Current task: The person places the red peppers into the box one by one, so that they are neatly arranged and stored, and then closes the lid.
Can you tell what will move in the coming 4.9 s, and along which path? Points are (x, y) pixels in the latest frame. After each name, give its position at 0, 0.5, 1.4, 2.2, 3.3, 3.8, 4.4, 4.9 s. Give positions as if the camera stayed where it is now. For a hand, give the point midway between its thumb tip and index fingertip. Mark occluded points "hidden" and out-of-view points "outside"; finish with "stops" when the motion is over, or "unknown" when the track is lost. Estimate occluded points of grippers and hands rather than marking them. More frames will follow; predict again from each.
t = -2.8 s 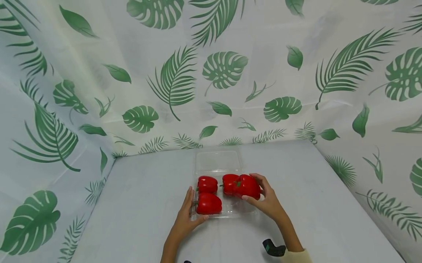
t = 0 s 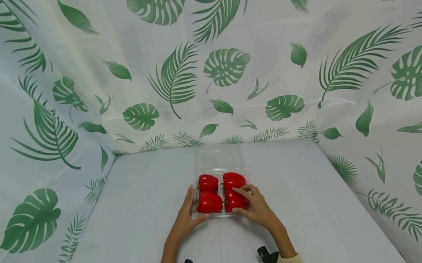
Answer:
clear plastic box's hinged lid: (218, 158) (218, 158) (218, 158) (218, 158) (218, 158) (218, 158) (219, 154) (221, 147)
right hand: (240, 198) (241, 198) (242, 196) (247, 190) (261, 161) (252, 159) stops

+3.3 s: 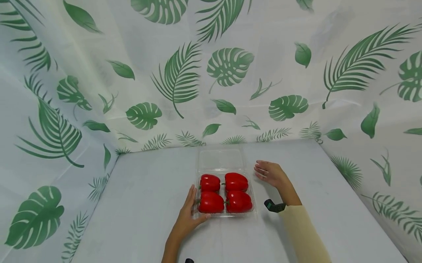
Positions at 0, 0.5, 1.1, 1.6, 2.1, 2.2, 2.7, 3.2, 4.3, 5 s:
clear plastic box's hinged lid: (221, 159) (221, 159) (222, 154) (223, 147) (223, 155) (223, 162) (224, 182) (225, 191) stops
left hand: (210, 199) (210, 199) (210, 199) (211, 199) (210, 199) (210, 199) (202, 193) (201, 195) stops
right hand: (264, 162) (254, 160) (254, 158) (256, 160) (260, 166) (261, 168) (260, 176) (260, 183) (262, 213) (264, 211)

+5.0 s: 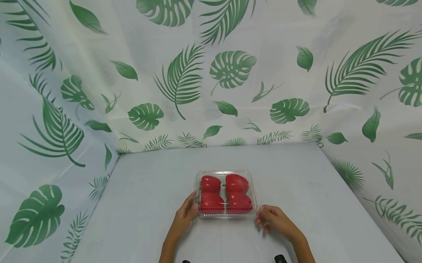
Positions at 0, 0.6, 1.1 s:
right hand: (265, 214) (252, 182) (252, 183)

